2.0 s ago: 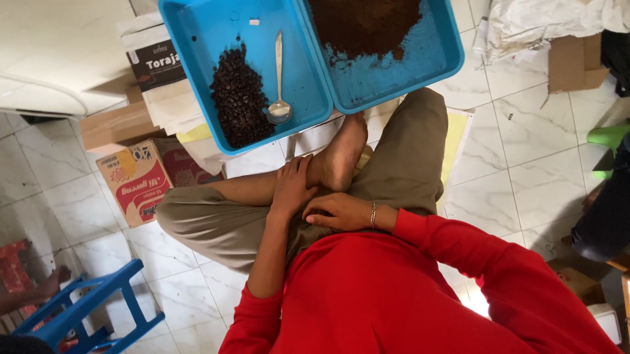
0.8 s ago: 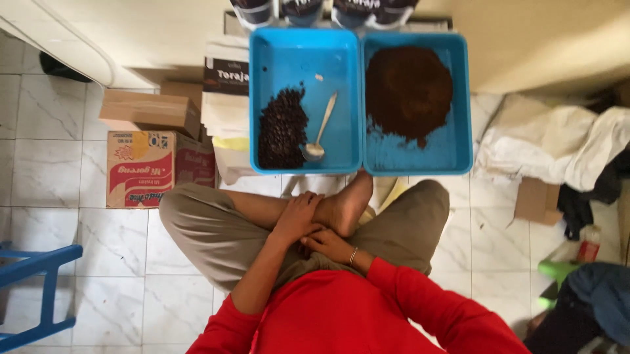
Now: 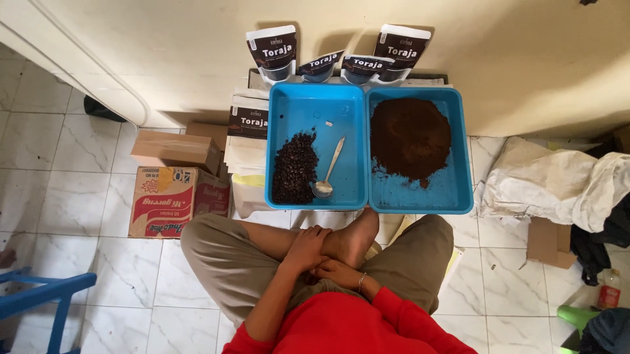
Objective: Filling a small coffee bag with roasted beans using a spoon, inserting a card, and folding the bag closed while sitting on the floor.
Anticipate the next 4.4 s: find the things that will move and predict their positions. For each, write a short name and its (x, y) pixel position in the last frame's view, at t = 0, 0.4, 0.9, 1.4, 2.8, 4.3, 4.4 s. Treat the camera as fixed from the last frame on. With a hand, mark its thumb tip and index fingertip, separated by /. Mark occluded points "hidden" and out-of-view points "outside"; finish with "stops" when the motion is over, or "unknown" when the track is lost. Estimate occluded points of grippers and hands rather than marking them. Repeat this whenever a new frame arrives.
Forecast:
Toraja coffee pouch: (248, 125) (248, 125) (248, 125) (248, 125) (254, 132) (336, 204) (338, 205)
left hand: (324, 257)/(329, 230) (325, 259)/(331, 231) (327, 260)/(331, 232) (331, 260)/(330, 234) (242, 148)/(237, 149) (311, 224)/(310, 220) (313, 224)/(312, 221)
right hand: (315, 271)/(310, 275) (317, 273)/(311, 272) (318, 274)/(312, 273) (312, 270)/(311, 279) (320, 263)/(313, 264) (364, 182)/(365, 163) (362, 187)/(362, 168)

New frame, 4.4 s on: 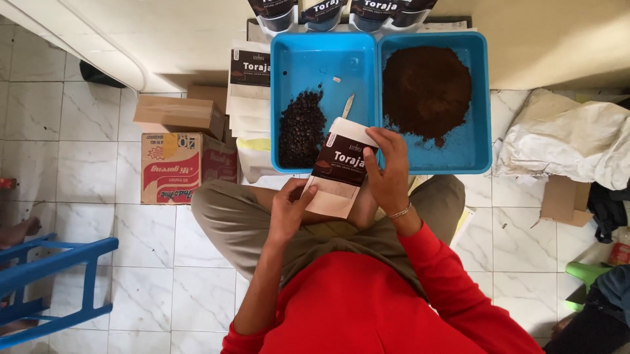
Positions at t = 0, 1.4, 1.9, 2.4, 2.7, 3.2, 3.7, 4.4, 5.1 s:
Toraja coffee pouch: (341, 168) (331, 231) (338, 239) (314, 207) (311, 198) (323, 196) (324, 191) stops
left hand: (315, 189)/(314, 185) (306, 229)/(306, 225) (312, 235)/(312, 231) (276, 195)/(277, 190) (278, 191)/(277, 191) (290, 194)/(287, 193) (295, 188)/(291, 189) (298, 185)/(293, 192) (291, 182)/(290, 186)
right hand: (367, 147)/(366, 126) (368, 221)/(372, 208) (382, 222)/(385, 218) (356, 198)/(362, 197) (349, 193)/(353, 194) (359, 193)/(363, 193) (354, 187)/(359, 189) (350, 188)/(361, 194) (346, 189)/(353, 193)

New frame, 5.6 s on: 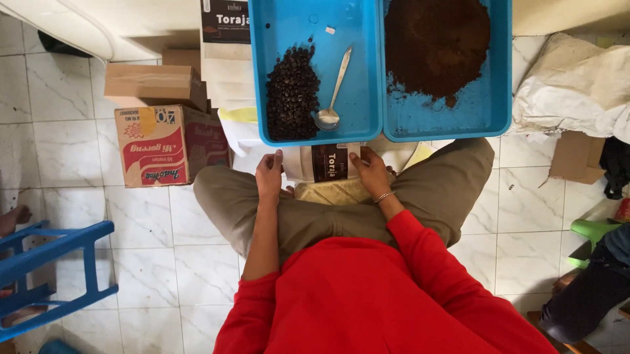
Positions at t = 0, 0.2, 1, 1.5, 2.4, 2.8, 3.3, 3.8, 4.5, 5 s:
Toraja coffee pouch: (320, 163) (321, 162) (322, 161) (318, 159) (325, 174) (322, 175) (311, 168) (299, 167) (325, 171) (336, 169)
left hand: (279, 152)/(281, 157) (283, 153)/(282, 159) (288, 154)/(285, 158) (280, 156)/(281, 160) (270, 184)/(278, 189) (266, 161)/(276, 177) (244, 168)/(261, 178) (235, 170)/(250, 176) (289, 169)/(296, 168) (302, 171)/(295, 144)
right hand: (354, 154)/(356, 152) (353, 156)/(356, 154) (355, 154)/(357, 153) (352, 158)/(352, 160) (367, 185)/(373, 187) (355, 196)/(367, 197) (381, 188)/(361, 173) (334, 187)/(342, 159) (306, 200)/(369, 138) (321, 187)/(363, 135)

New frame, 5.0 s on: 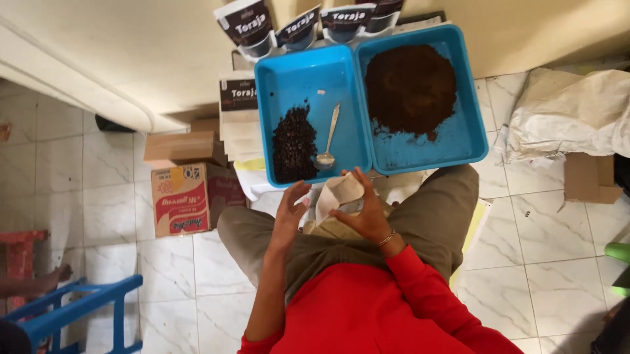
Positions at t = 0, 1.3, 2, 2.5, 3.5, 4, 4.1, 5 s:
Toraja coffee pouch: (337, 197) (314, 188) (294, 190) (273, 190) (257, 186) (249, 188) (265, 187) (264, 213)
metal spoon: (331, 138) (331, 138) (331, 138) (332, 142) (340, 145) (339, 173) (339, 172) (335, 164)
left hand: (309, 202)/(302, 180) (332, 211)/(310, 161) (315, 201)/(286, 163) (299, 197)/(263, 172) (292, 199)/(249, 175) (282, 181)/(232, 178) (293, 185)/(239, 182) (231, 206)/(258, 189)
right hand: (326, 214)/(356, 166) (343, 195)/(341, 181) (339, 167)/(338, 160) (329, 126)/(339, 117) (349, 133)/(353, 135) (353, 171)/(356, 169) (354, 172)/(352, 169) (356, 165)/(351, 165)

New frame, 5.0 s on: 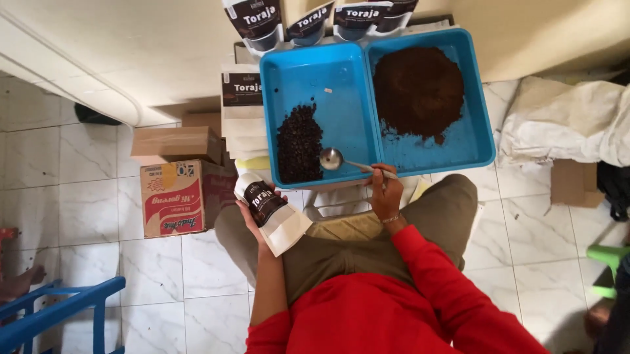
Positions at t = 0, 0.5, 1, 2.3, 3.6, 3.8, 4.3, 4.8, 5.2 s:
Toraja coffee pouch: (271, 211) (277, 209) (293, 208) (298, 201) stops
metal spoon: (354, 165) (341, 109) (339, 119) (328, 148) (332, 154) (330, 152) (331, 145) (351, 118) (343, 130)
left hand: (236, 202)/(264, 185) (248, 202)/(268, 183) (271, 198)/(287, 181) (282, 186)/(294, 178) stops
right hand: (376, 168)/(369, 166) (357, 122)/(353, 116) (360, 122)/(352, 118) (349, 146)/(341, 154) (356, 142)/(350, 142) (351, 148)/(348, 143) (356, 144)/(352, 142) (376, 134)/(367, 125) (371, 137)/(359, 132)

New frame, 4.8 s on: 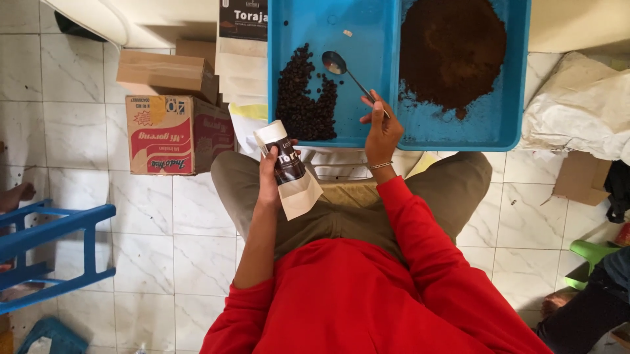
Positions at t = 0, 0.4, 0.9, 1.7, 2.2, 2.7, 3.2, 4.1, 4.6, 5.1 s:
Toraja coffee pouch: (288, 168) (288, 170) (289, 169) (288, 159) (285, 160) (289, 155) (302, 162) (249, 166) (244, 164) (282, 151)
metal spoon: (353, 81) (342, 94) (336, 101) (346, 93) (343, 100) (340, 99) (351, 105) (385, 77) (365, 87) (354, 100)
left hand: (272, 149)/(280, 141) (272, 149)/(280, 141) (278, 152)/(277, 138) (283, 131)/(300, 121) (269, 126)/(303, 133) (273, 127)/(299, 125) (308, 164)/(293, 109) (266, 192)/(234, 131) (261, 189)/(223, 124) (303, 173)/(267, 125)
right hand: (379, 104)/(371, 92) (374, 106)/(361, 99) (375, 107)/(358, 103) (395, 105)/(375, 98) (395, 102)/(373, 99) (392, 96)/(367, 96) (434, 102)/(389, 99) (424, 86)/(407, 83) (396, 100)/(383, 94) (399, 110)/(380, 102)

